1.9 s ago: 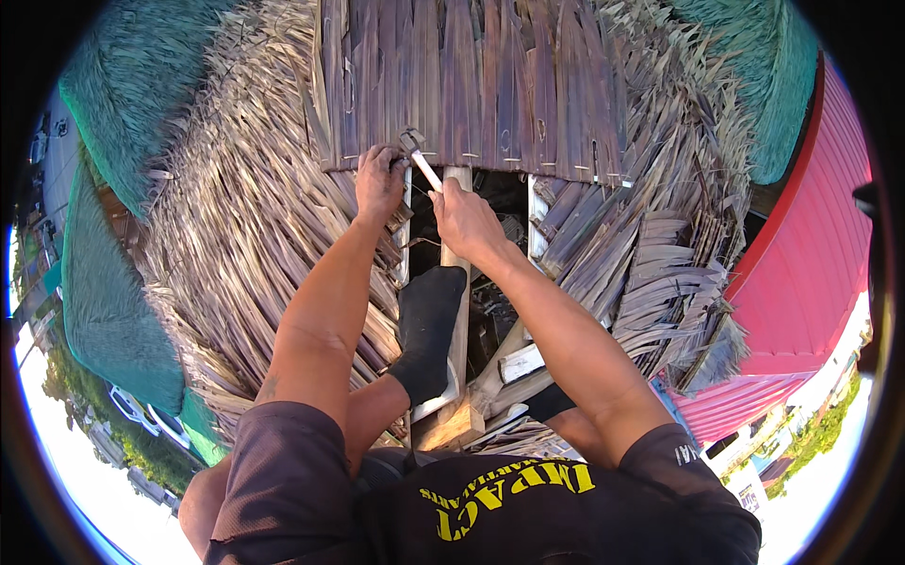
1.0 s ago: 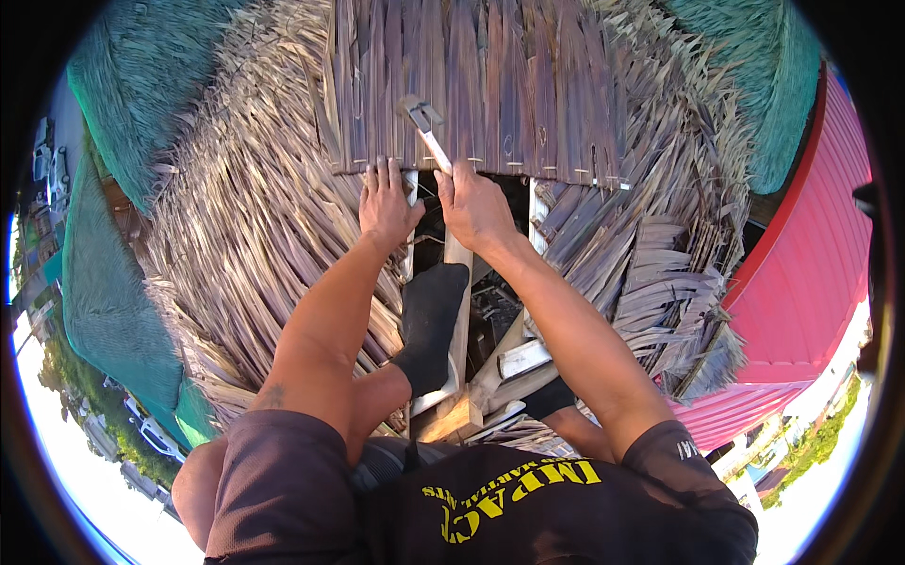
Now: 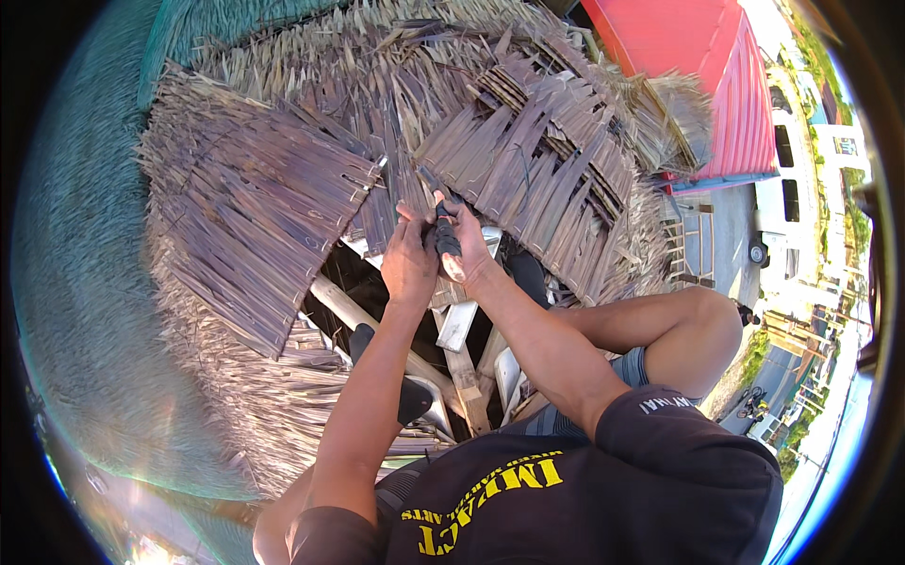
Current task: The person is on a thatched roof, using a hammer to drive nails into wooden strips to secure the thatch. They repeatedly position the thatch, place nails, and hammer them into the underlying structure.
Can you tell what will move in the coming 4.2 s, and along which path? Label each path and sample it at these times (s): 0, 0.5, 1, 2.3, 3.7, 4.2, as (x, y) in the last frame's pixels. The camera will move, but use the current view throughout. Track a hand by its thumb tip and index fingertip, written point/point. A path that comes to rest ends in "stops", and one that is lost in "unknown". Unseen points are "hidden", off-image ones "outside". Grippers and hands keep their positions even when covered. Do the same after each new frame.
claw hammer: (447, 233) (523, 246) (547, 215) (444, 251) (354, 227) (380, 224)
single palm thatch panel: (526, 181) (520, 183) (525, 116) (327, 202) (272, 252) (259, 239)
left hand: (432, 236)/(422, 223) (436, 257)/(440, 247) (491, 201)/(492, 197) (365, 238)/(364, 234) (311, 278)/(308, 271) (312, 282)/(310, 282)
right hand: (445, 200)/(418, 213) (512, 242)/(518, 237) (548, 186)/(551, 189) (426, 221)/(419, 228) (331, 244)/(341, 237) (378, 239)/(383, 223)

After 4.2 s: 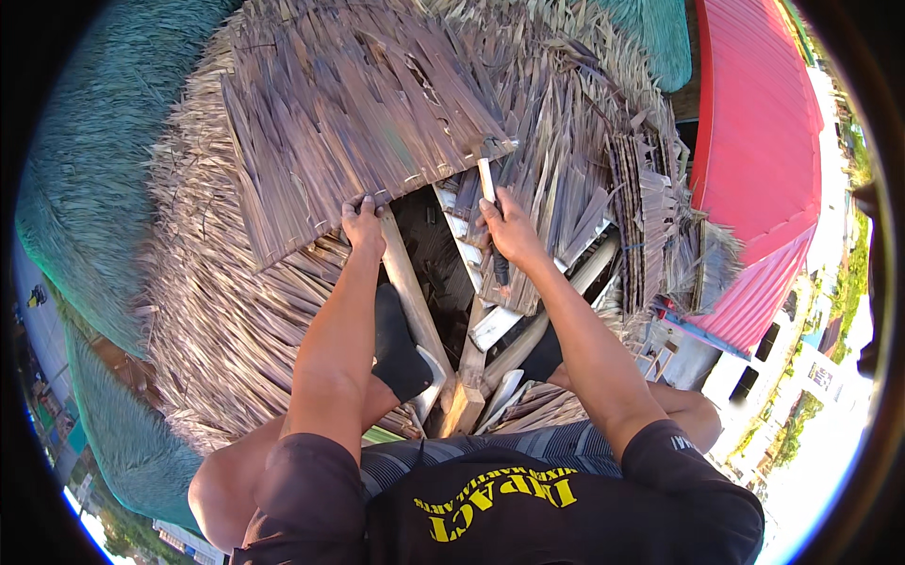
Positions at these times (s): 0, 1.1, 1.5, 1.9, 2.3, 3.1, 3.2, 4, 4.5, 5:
claw hammer: (489, 195) (473, 201) (466, 206) (475, 209) (475, 197) (426, 170) (410, 171) outside outside (274, 257)
single palm thatch panel: (361, 120) (379, 135) (382, 139) (356, 127) stops
left hand: (367, 196)/(364, 195) (432, 193)/(426, 188) (432, 194)/(425, 190) (426, 204)/(416, 203) (399, 197)/(397, 201) (338, 212)/(328, 210) (309, 209)/(298, 201) (386, 497)/(378, 489) (404, 518)/(396, 507) (227, 377)/(220, 364)
right hand: (481, 207)/(489, 195) (477, 223)/(486, 220) (473, 226)/(486, 225) (480, 228)/(493, 229) (481, 219)/(494, 219) (432, 197)/(448, 192) (418, 197)/(435, 188) outside/(307, 554) outside (292, 295)/(294, 286)

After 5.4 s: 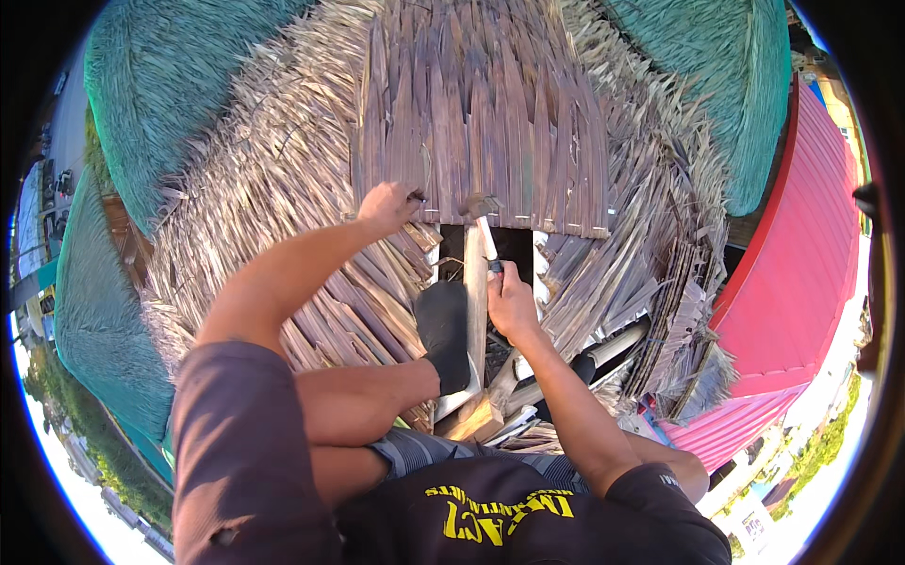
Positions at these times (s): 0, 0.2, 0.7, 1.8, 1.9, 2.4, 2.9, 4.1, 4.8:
claw hammer: (489, 247) (480, 242) (464, 239) (517, 224) (532, 239) (529, 285) (580, 287) (662, 354) (601, 489)
tied bundle of thatch panels: (679, 318) (679, 318) (679, 318) (679, 318) (679, 318) (679, 318) (679, 318) (687, 330) (626, 407)
left hand: (414, 210)/(416, 198) (428, 223)/(427, 213) (430, 224)/(426, 217) (517, 299)/(523, 301) (621, 461)/(626, 469) outside (576, 341)/(582, 321) (624, 293)/(637, 283) (617, 420)/(633, 428)
right hand: (493, 276)/(500, 270) (487, 273)/(495, 269) (474, 265)/(485, 260) (512, 246)/(520, 253) (524, 260)/(525, 268) (521, 298)/(519, 304) (570, 293)/(560, 295) (674, 352)/(674, 355) (594, 502)/(581, 503)

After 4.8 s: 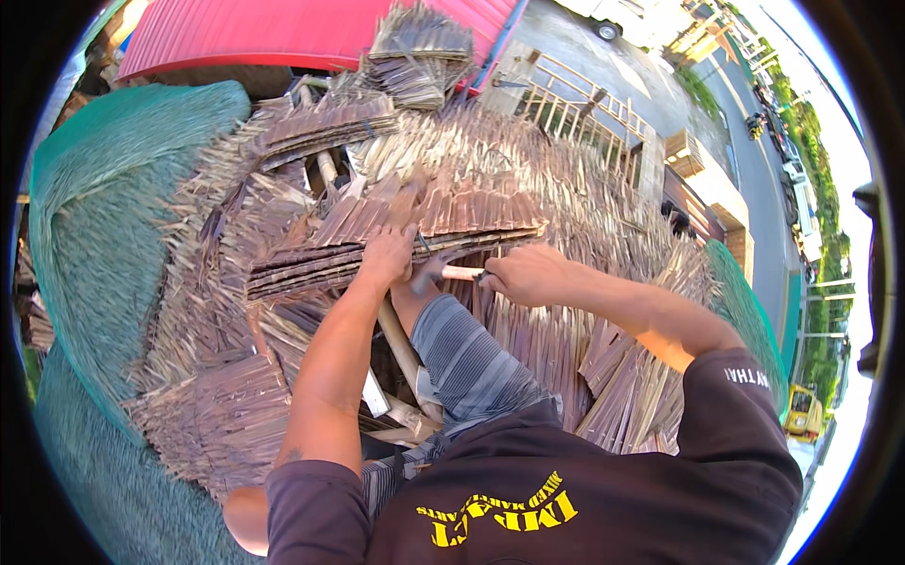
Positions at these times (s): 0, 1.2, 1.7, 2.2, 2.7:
claw hammer: (467, 274) (473, 278) (518, 336) (493, 248) (499, 244)
tied bundle of thatch panels: (393, 243) (424, 272) (401, 234) (319, 158) (224, 99)
left hand: (401, 260)/(407, 226) (437, 282)/(429, 243) (395, 244)/(388, 222) (271, 204)/(254, 184) (169, 152)/(141, 118)
right hand: (486, 280)/(504, 279) (462, 258)/(466, 261) (492, 287)/(506, 300) (481, 255)/(477, 252) (479, 251)/(477, 244)

